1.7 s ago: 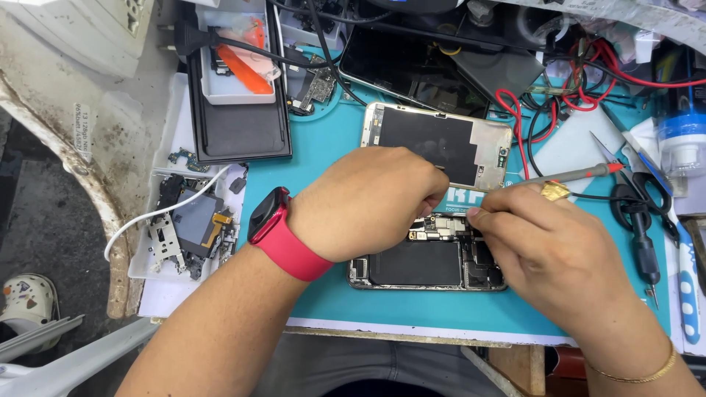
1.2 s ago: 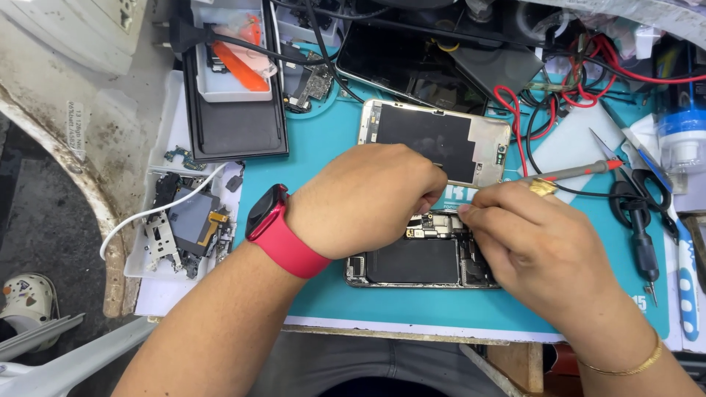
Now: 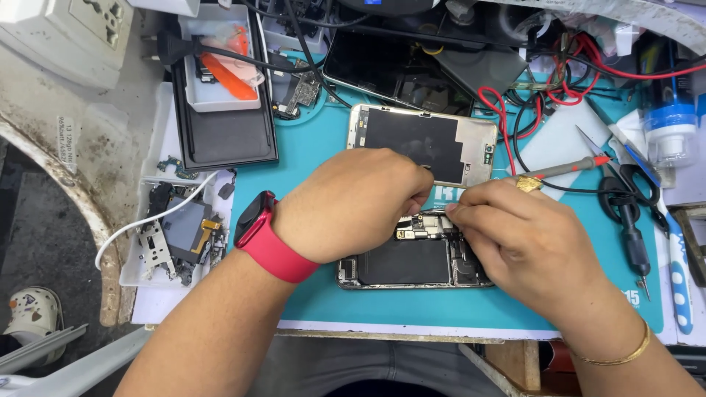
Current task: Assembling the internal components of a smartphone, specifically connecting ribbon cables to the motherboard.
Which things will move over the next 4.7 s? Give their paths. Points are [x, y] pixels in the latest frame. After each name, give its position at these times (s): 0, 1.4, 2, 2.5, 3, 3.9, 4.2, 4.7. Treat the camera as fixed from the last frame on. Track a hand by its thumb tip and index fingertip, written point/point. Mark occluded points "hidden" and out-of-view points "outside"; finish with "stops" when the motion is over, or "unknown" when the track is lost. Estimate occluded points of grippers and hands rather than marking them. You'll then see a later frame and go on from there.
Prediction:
curved metal tweezers: [440, 212] [487, 186] [487, 187] [485, 185] [486, 187] [483, 238] [503, 202] [495, 224]
open smartphone body with exposed battery and motherboard: [417, 251] [417, 251] [417, 251] [417, 251] [417, 251] [442, 257] [443, 263] [443, 263]
left hand: [399, 197]/[399, 212] [383, 203]/[426, 199] [388, 207]/[432, 204] [378, 209]/[436, 202] [418, 370]/[476, 365] [415, 154]/[374, 176] [399, 156]/[408, 158] [405, 170]/[403, 183]
right hand: [465, 214]/[451, 213] [493, 192]/[489, 189] [493, 193]/[489, 190] [492, 193]/[489, 187] [492, 196]/[490, 190] [475, 301]/[473, 227] [520, 209]/[493, 197] [512, 242]/[503, 219]

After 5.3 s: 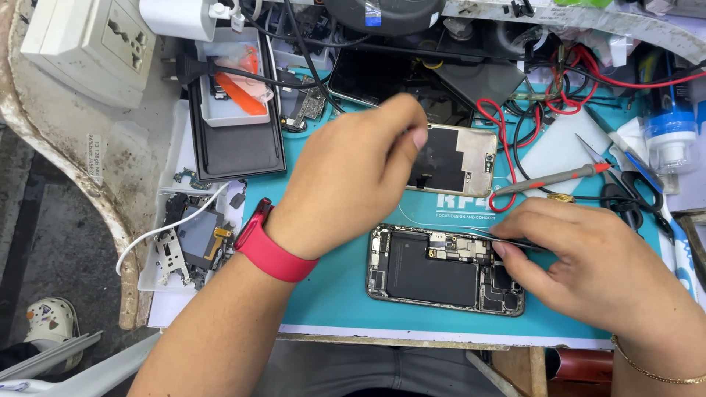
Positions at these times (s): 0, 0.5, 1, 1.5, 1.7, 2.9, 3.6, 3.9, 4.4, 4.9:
curved metal tweezers: [490, 236] [485, 237] [486, 239] [481, 236] [476, 237] [471, 235] [474, 236] [477, 237] [472, 236] [468, 234]
left hand: [413, 136]/[410, 143] [434, 219]/[422, 213] [416, 220]/[422, 218] [423, 224]/[423, 216] stops
right hand: [499, 246]/[496, 242] [501, 245]/[501, 250] [501, 249]/[496, 252] [504, 244]/[498, 251] [496, 246]/[496, 252] [491, 245]/[494, 251] [490, 247]/[495, 251] [509, 245]/[491, 233] [506, 248]/[489, 245] [496, 247]/[479, 243]

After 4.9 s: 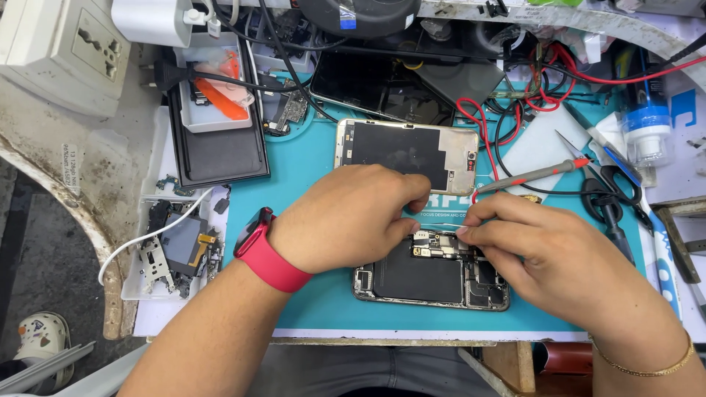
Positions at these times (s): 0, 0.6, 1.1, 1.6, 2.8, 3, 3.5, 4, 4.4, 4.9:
curved metal tweezers: [451, 233] [449, 232] [471, 230] [461, 232] [453, 232] [457, 232] [453, 230] [453, 229] [457, 229] [449, 229]
right hand: [479, 244]/[463, 241] [473, 245]/[457, 242] [485, 239]/[470, 224] [485, 243]/[473, 241] [479, 242]/[465, 240] [483, 244]/[470, 239] [480, 240]/[464, 238] [480, 239]/[466, 240] [483, 239]/[470, 237] [475, 239]/[461, 238]

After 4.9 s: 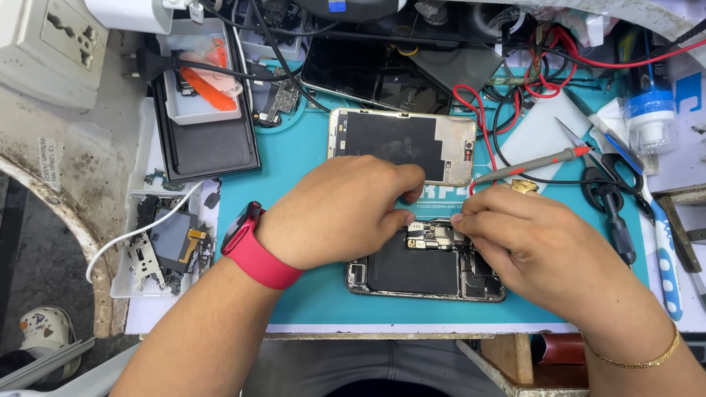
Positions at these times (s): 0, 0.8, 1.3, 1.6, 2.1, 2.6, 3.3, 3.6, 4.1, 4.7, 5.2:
curved metal tweezers: [446, 221] [451, 220] [448, 221] [446, 221] [455, 220] [448, 221] [451, 220] [448, 220] [444, 220] [464, 207] [462, 208]
left hand: [406, 217]/[400, 207] [407, 218]/[399, 206] [407, 218]/[400, 205] [406, 217]/[400, 207] [405, 217]/[398, 207] [408, 218]/[400, 207] [408, 218]/[400, 206] [408, 218]/[402, 205] [408, 217]/[402, 205] [430, 223]/[419, 216] [411, 212]/[420, 221]
right hand: [472, 231]/[458, 230] [475, 231]/[466, 231] [473, 231]/[460, 228] [472, 233]/[458, 229] [482, 230]/[468, 228] [472, 231]/[459, 229] [478, 231]/[466, 230] [475, 230]/[464, 231] [469, 229]/[455, 230] [486, 219]/[477, 213] [481, 218]/[472, 213]

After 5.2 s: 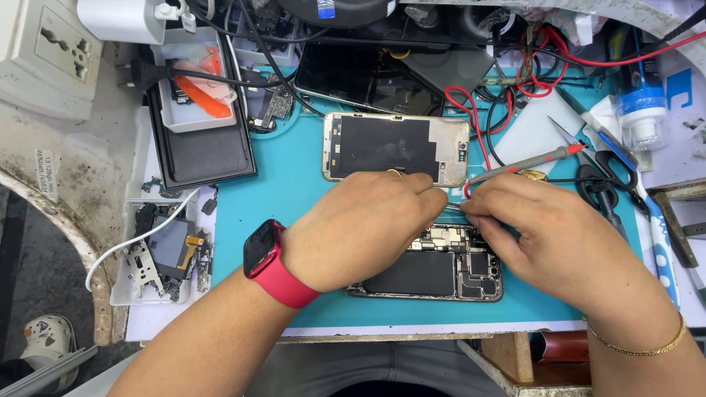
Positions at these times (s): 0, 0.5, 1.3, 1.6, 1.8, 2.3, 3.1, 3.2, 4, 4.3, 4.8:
curved metal tweezers: [457, 207] [456, 208] [448, 222] [445, 222] [443, 222] [447, 225] [448, 219] [448, 220] [449, 218] [456, 216] [456, 216]
left hand: [406, 212]/[415, 221] [388, 215]/[418, 217] [381, 217]/[407, 215] [384, 217]/[410, 217] [385, 217]/[410, 216] [380, 216]/[412, 214] [389, 211]/[408, 210] [388, 211]/[408, 211] [422, 218]/[410, 222] [425, 214]/[409, 222] [416, 213]/[403, 222]
right hand: [476, 217]/[467, 212] [478, 217]/[469, 213] [469, 229]/[465, 231] [468, 229]/[459, 229] [466, 230]/[458, 229] [462, 227]/[457, 233] [460, 223]/[457, 225] [461, 222]/[457, 225] [463, 221]/[457, 223] [468, 221]/[464, 221] [470, 223]/[465, 221]

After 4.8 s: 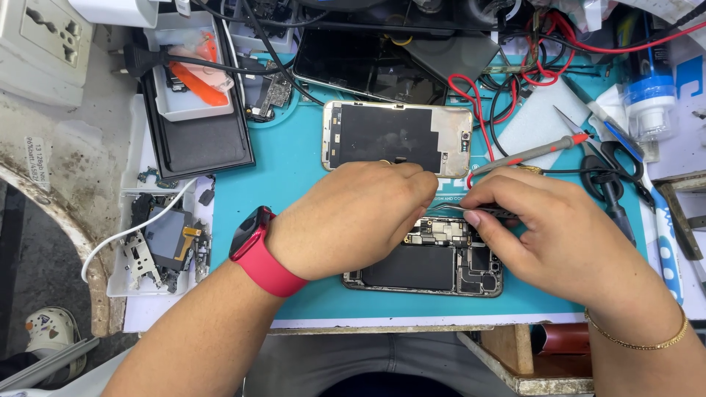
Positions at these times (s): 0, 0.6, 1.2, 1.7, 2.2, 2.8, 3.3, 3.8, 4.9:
curved metal tweezers: [459, 207] [451, 216] [445, 215] [443, 215] [441, 213] [438, 212] [447, 215] [437, 214] [443, 216]
left hand: [418, 204]/[405, 213] [438, 213]/[389, 225] [390, 209]/[382, 210] [388, 202]/[378, 214] [390, 201]/[379, 215] [389, 201]/[377, 214] [391, 202]/[376, 215] [390, 200]/[378, 214] [406, 202]/[384, 214]
right hand: [473, 214]/[468, 212] [465, 220]/[463, 224] [468, 221]/[466, 227] [467, 221]/[465, 226] [464, 219]/[457, 226] [461, 215]/[452, 224] [465, 218]/[462, 222] [458, 217]/[453, 224] [469, 221]/[460, 225]

